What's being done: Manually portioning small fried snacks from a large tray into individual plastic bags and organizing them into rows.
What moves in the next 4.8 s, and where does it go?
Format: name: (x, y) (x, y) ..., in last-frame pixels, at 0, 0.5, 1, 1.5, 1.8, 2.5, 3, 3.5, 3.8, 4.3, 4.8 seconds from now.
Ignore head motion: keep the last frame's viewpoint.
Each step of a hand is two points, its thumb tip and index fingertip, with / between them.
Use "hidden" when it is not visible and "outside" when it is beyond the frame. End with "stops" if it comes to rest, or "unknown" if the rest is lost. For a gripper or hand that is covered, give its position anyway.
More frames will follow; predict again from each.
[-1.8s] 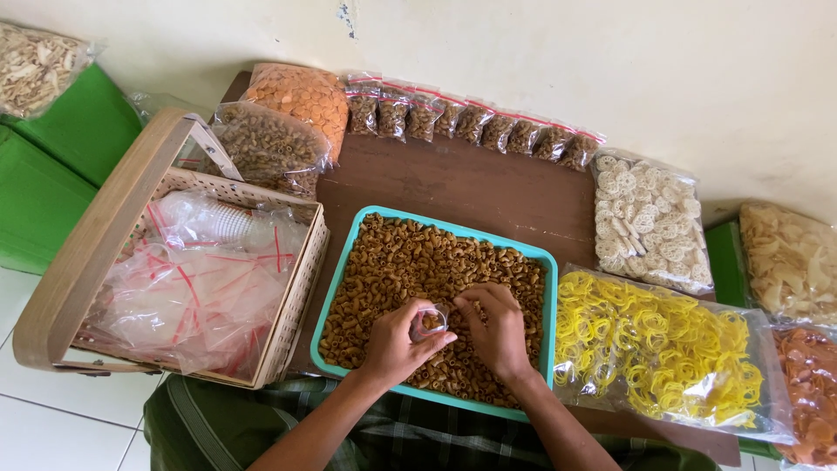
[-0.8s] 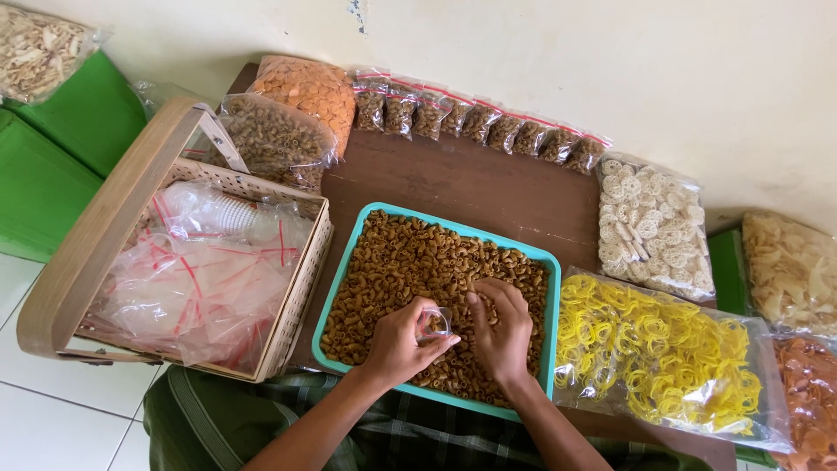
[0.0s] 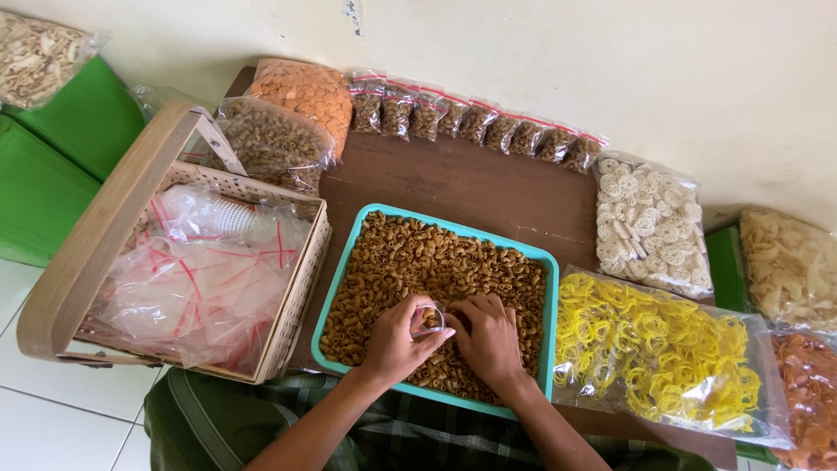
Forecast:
right hand: (447, 316)/(453, 308) (445, 309)/(444, 286) (440, 324)/(444, 314) (449, 315)/(450, 288) (452, 291)/(457, 269) (454, 303)/(451, 295) (450, 301)/(449, 292) (440, 302)/(447, 294) (441, 301)/(446, 293) (435, 299)/(444, 283) (447, 315)/(447, 299)

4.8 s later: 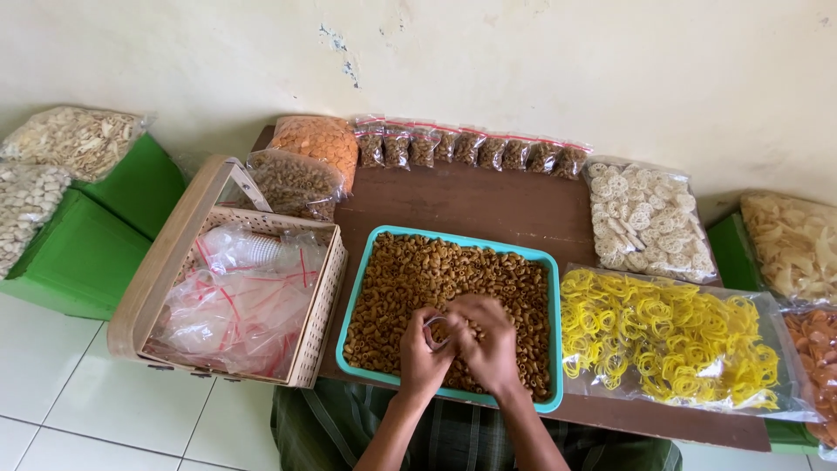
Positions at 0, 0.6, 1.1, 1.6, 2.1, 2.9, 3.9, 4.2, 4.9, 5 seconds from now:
small zip bag of brown snacks: (437, 332) (439, 333) (443, 338) (456, 331) (454, 335) stops
left hand: (462, 332)/(446, 316) (445, 342)/(444, 318) (457, 347)/(456, 319) (450, 320)/(454, 313) (449, 324)/(449, 317) (455, 326)/(453, 319) (452, 319)/(454, 318) (448, 318)/(451, 318) (452, 318)/(452, 326) (458, 322)/(457, 326)
right hand: (452, 316)/(453, 303) (436, 343)/(442, 335) (453, 333)/(457, 331) (453, 329)/(464, 313) (453, 328)/(452, 323) (452, 328)/(458, 309) (468, 319)/(466, 326) stops

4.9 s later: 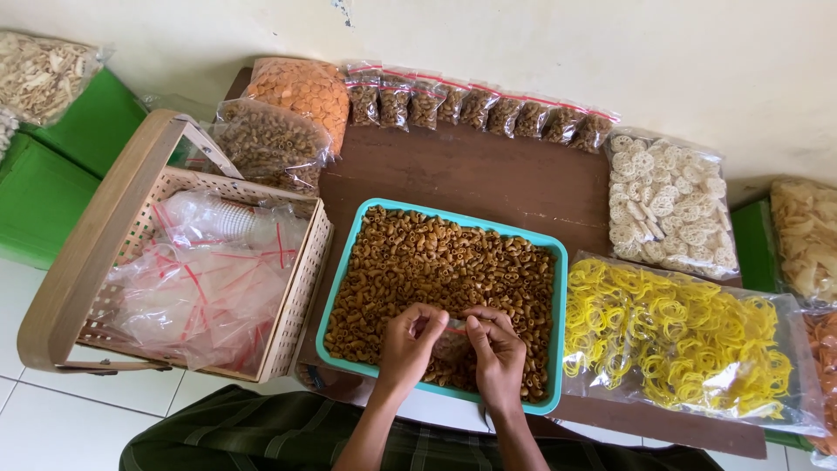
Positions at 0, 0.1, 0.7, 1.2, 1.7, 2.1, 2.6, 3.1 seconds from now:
left hand: (448, 321)/(447, 328) (454, 326)/(453, 330) (450, 322)/(456, 331) (440, 315)/(453, 335) (451, 324)/(457, 332) (453, 323)/(458, 326) (443, 316)/(454, 335) (431, 311)/(442, 339)

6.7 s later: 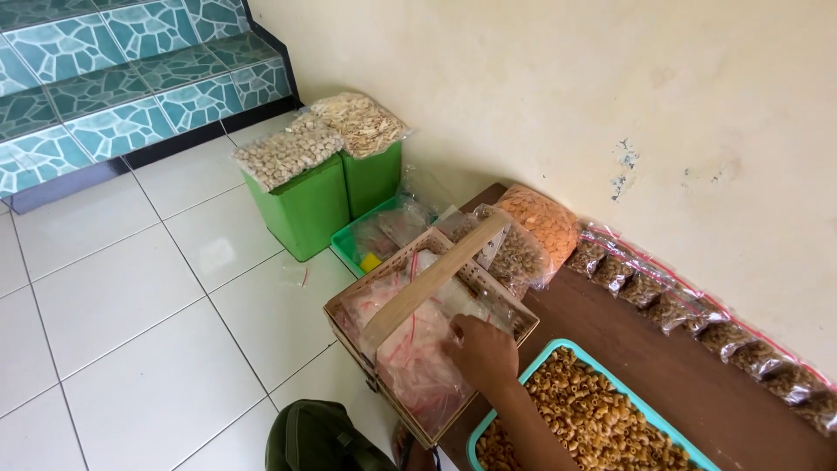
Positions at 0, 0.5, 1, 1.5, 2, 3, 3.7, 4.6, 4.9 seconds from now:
small clear zip bag: hidden (478, 331) outside outside outside outside outside outside outside
right hand: (448, 346)/(458, 338) (484, 344)/(487, 335) outside outside outside outside outside outside outside

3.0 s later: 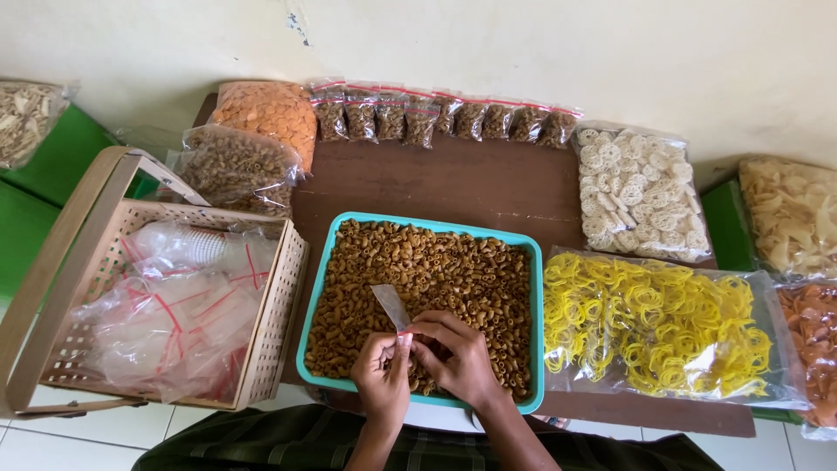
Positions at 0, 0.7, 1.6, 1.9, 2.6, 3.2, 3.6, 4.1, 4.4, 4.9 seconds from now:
small clear zip bag: (394, 313) (400, 317) (406, 319) (418, 330) (405, 331) (397, 328) (369, 333) (402, 334) stops
left hand: (412, 342)/(410, 339) (415, 341)/(409, 356) (439, 347)/(407, 310) (412, 346)/(418, 288) (420, 322)/(410, 307) (409, 320)/(402, 312) (403, 333)/(374, 315) (433, 341)/(407, 317) (430, 335)/(407, 311) (436, 339)/(406, 308)
right hand: (412, 348)/(411, 329) (425, 326)/(421, 325) (436, 326)/(424, 317) (420, 336)/(412, 337) (408, 336)/(408, 342) (446, 339)/(434, 338) (401, 340)/(401, 331) (424, 320)/(435, 304) (446, 306)/(448, 297) (435, 311)/(458, 285)

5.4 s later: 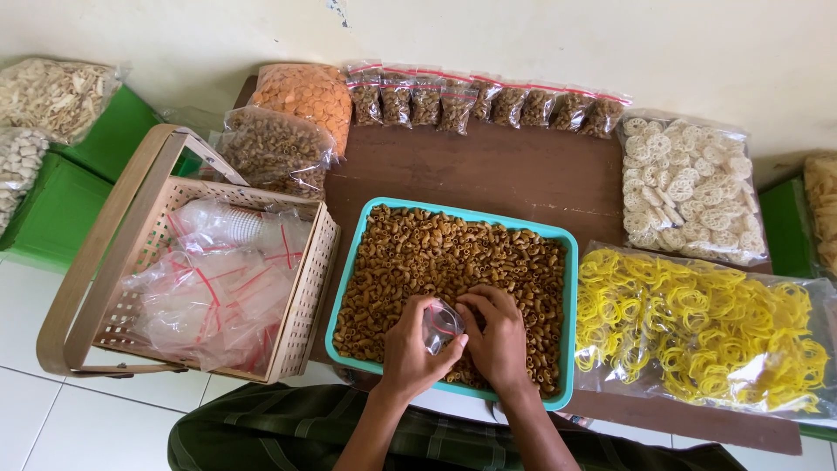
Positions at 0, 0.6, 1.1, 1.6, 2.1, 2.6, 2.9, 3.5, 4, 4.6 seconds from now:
left hand: (465, 333)/(442, 305) (460, 338)/(447, 307) (458, 331)/(440, 299) (465, 338)/(448, 298) (466, 338)/(448, 299) (470, 341)/(449, 298) (463, 338)/(448, 298) (464, 335)/(444, 297) (457, 342)/(454, 302) (449, 327)/(433, 299)
right hand: (460, 311)/(463, 299) (455, 315)/(462, 314) (456, 324)/(477, 276) (484, 296)/(485, 288) (470, 302)/(497, 275) (472, 303)/(472, 294) (457, 314)/(453, 301) (464, 312)/(465, 299) (454, 327)/(456, 294) (451, 297)/(455, 295)

